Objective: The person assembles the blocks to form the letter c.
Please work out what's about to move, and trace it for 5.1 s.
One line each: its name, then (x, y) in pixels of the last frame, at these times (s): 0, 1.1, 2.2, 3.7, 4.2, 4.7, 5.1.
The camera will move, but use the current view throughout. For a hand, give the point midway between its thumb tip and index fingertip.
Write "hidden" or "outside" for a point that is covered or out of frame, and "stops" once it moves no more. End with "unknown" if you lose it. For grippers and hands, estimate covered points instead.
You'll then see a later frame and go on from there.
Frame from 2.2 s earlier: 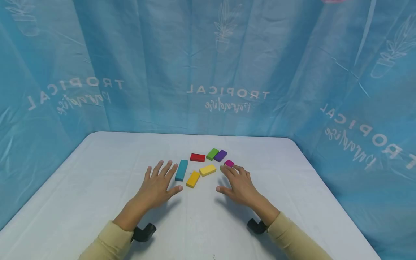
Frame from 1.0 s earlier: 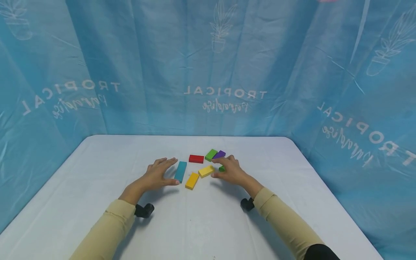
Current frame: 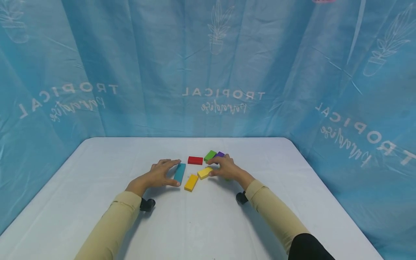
long teal block: (179, 173) hidden (177, 175) (180, 199) (184, 208) (186, 211) (186, 211)
light yellow block: (205, 173) (205, 173) (209, 176) (214, 209) (212, 223) (209, 232) (207, 234)
right hand: (203, 169) (204, 171) (209, 174) (213, 210) (211, 224) (208, 232) (205, 236)

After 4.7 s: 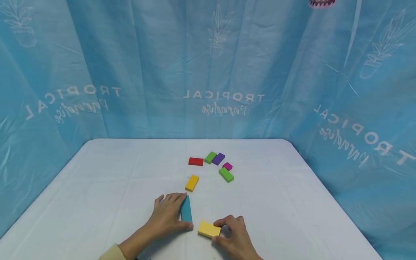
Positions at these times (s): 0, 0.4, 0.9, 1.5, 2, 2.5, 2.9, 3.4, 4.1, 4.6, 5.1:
light yellow block: (209, 230) (207, 233) (203, 237) (201, 238) stops
right hand: (208, 231) (206, 235) (202, 239) (199, 241) (199, 241) (199, 241) (199, 242) (199, 242) (200, 236) (217, 194) (223, 175)

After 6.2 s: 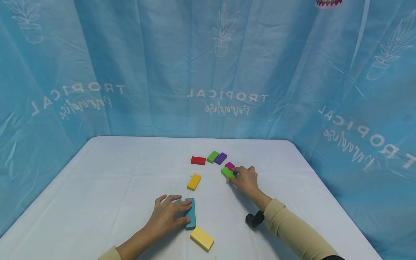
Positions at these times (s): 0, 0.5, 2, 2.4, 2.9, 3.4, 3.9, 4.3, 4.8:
green block: (228, 174) (228, 174) (206, 188) (201, 189) (198, 188) (196, 189) stops
right hand: (225, 175) (226, 174) (203, 184) (198, 186) (196, 186) (194, 185) stops

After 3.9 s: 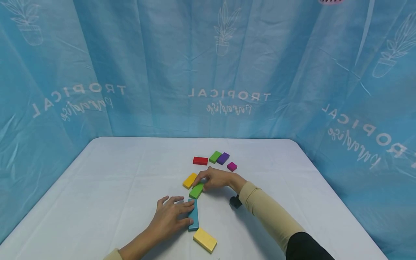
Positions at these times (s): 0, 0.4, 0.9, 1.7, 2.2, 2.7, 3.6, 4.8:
orange-yellow block: (190, 181) (190, 181) (190, 181) (190, 181) (190, 181) (190, 181) (190, 181) (193, 173)
right hand: (194, 187) (193, 187) (193, 187) (193, 187) (193, 187) (195, 178) (188, 175) (192, 170)

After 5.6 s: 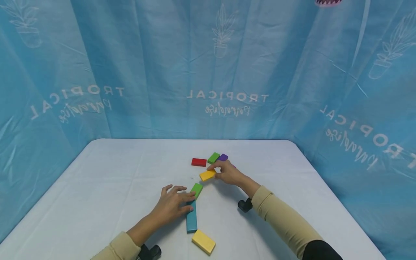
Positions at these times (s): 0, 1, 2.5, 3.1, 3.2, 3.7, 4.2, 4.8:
right hand: (207, 173) (206, 178) (202, 160) (198, 159) (198, 159) (197, 161) (197, 161) (204, 161)

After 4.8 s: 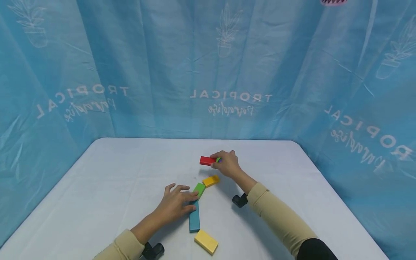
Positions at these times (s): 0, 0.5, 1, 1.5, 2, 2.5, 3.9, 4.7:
red block: (207, 161) (222, 179) (229, 200) (232, 229) (233, 250) (230, 251) stops
right hand: (207, 161) (220, 178) (228, 200) (231, 228) (231, 248) (227, 248) (231, 238) (227, 171)

